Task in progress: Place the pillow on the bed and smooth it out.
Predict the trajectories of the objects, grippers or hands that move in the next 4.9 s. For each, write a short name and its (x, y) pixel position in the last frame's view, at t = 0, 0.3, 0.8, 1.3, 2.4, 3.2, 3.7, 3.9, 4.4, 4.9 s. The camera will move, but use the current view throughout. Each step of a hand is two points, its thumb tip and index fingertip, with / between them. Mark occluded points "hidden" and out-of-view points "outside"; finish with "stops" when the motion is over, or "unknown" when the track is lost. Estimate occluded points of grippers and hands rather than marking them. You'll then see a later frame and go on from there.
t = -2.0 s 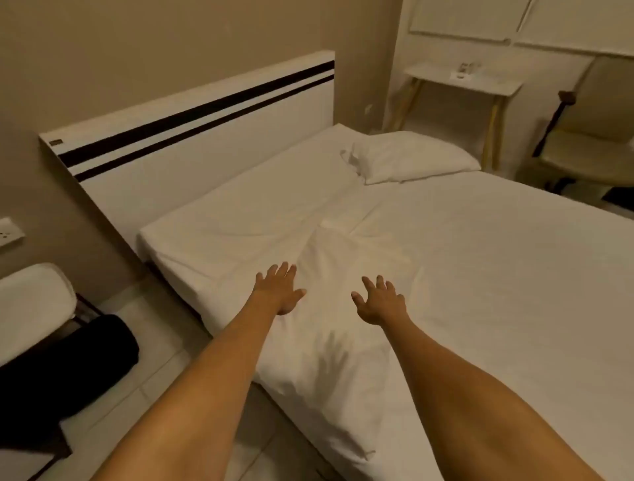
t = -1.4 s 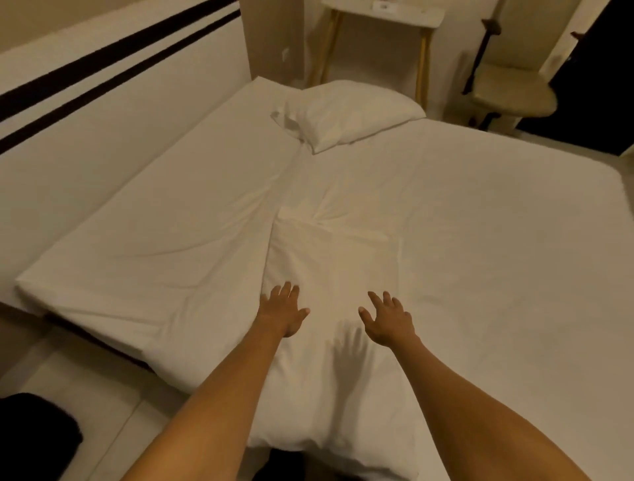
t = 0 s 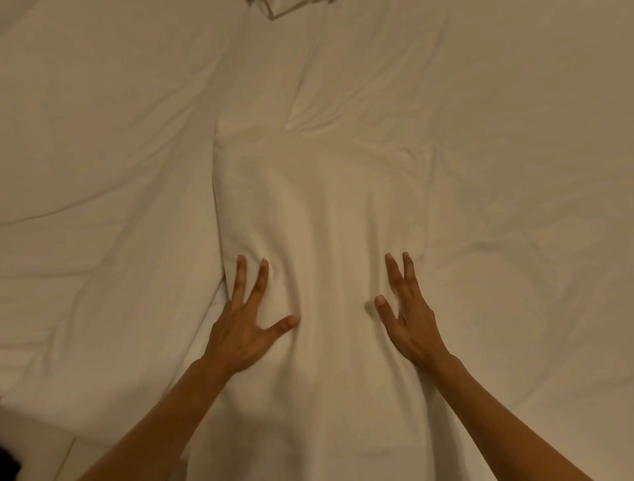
white pillow: (322, 315) (321, 312) (319, 313) (323, 313) (329, 338) outside outside outside outside outside
left hand: (298, 320)/(263, 257) (298, 323)/(261, 258) (298, 318)/(249, 259) (303, 320)/(256, 257) (315, 343)/(284, 260) unknown
right hand: (373, 297)/(390, 252) (351, 325)/(373, 266) (355, 322)/(377, 265) (362, 313)/(382, 261) (360, 318)/(375, 259) unknown

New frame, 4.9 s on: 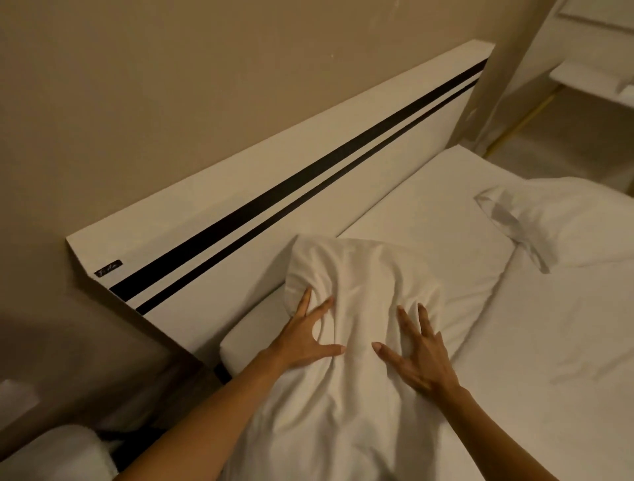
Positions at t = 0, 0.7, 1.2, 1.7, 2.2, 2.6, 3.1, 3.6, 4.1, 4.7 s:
white pillow: (352, 359) (351, 327) (342, 331) (344, 318) stops
left hand: (343, 350)/(331, 295) (347, 281)/(349, 251) (335, 274)/(333, 250) (350, 249)/(346, 230) (376, 252)/(378, 237) (381, 238)/(381, 224) (367, 267)/(369, 251) (337, 257)/(336, 240) (310, 290)/(305, 271) (298, 313)/(294, 292)
right hand: (377, 342)/(401, 303) (364, 288)/(394, 276) (381, 302)/(399, 293) (401, 285)/(417, 278) (408, 273)/(415, 264) (410, 257)/(421, 249) (383, 280)/(393, 270) (402, 296)/(417, 288) (384, 336)/(399, 329) (354, 360)/(369, 347)

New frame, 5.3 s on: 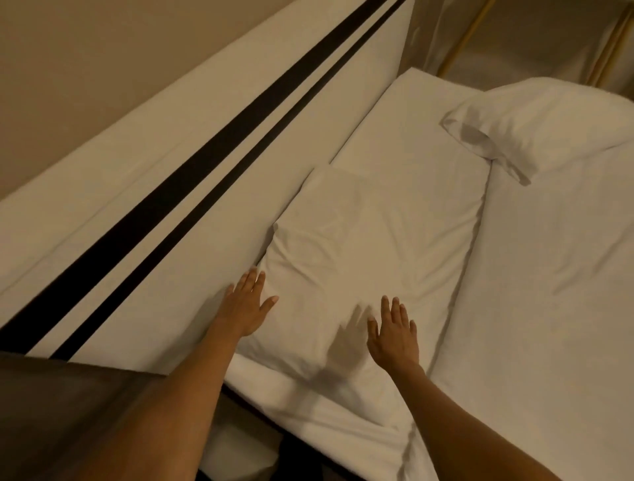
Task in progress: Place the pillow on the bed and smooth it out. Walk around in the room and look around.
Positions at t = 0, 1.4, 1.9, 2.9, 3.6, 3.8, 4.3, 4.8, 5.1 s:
left hand: (275, 294)/(260, 270) outside unknown

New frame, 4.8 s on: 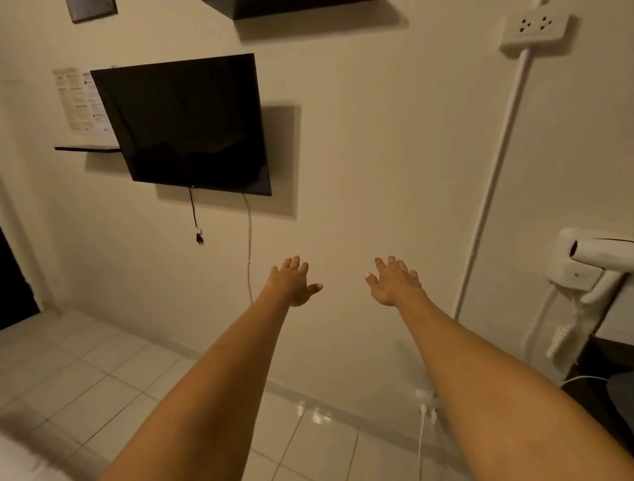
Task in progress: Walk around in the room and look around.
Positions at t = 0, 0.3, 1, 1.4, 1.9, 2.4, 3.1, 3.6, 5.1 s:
left hand: (320, 283)/(304, 259) (288, 266)/(271, 247) (199, 256)/(175, 247) (127, 241)/(100, 232) (74, 232)/(48, 224) (41, 215)/(15, 209) outside outside outside
right hand: (368, 272)/(379, 257) (328, 252)/(335, 240) (232, 238)/(231, 230) (161, 227)/(162, 219) (111, 218)/(112, 212) (69, 207)/(68, 201) (6, 199)/(7, 193) outside outside

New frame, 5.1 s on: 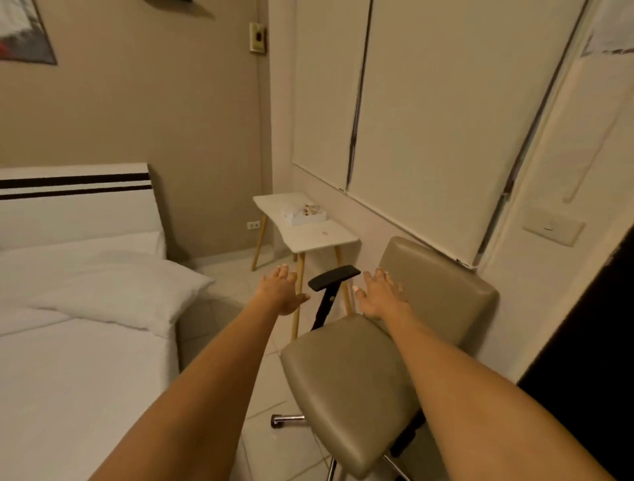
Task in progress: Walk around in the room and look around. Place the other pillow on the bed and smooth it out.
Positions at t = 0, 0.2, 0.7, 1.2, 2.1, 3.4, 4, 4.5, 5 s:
white pillow: (129, 291) (129, 291) (129, 291) (129, 291) (129, 291) (129, 291) (129, 291) (130, 268) (129, 266)
left hand: (308, 293)/(293, 267) (280, 276)/(263, 256) (229, 279)/(207, 265) (189, 251)/(171, 240) (134, 217)/(115, 213) (101, 258)/(83, 263) (114, 289)/(96, 292) (110, 289)/(84, 298) (110, 287)/(82, 296)
right hand: (356, 285)/(366, 269) (322, 266)/(328, 252) (267, 257)/(271, 245) (222, 233)/(228, 223) (173, 205)/(175, 199) (134, 242)/(133, 241) (141, 262)/(137, 260) (144, 262)/(139, 258) (142, 259)/(138, 254)

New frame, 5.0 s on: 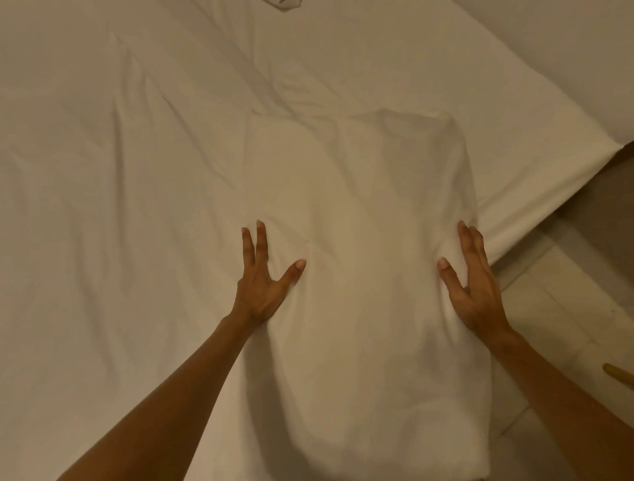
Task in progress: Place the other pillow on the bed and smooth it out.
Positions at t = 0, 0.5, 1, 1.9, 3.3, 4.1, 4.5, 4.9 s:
white pillow: (367, 290) (368, 292) (387, 297) hidden outside outside outside outside
left hand: (304, 260)/(260, 218) (331, 298)/(307, 232) (344, 290)/(320, 216) outside outside (425, 38)/(391, 18) outside/(365, 5) outside
right hand: (442, 260)/(461, 222) (403, 286)/(427, 229) (414, 274)/(428, 210) outside outside outside outside outside

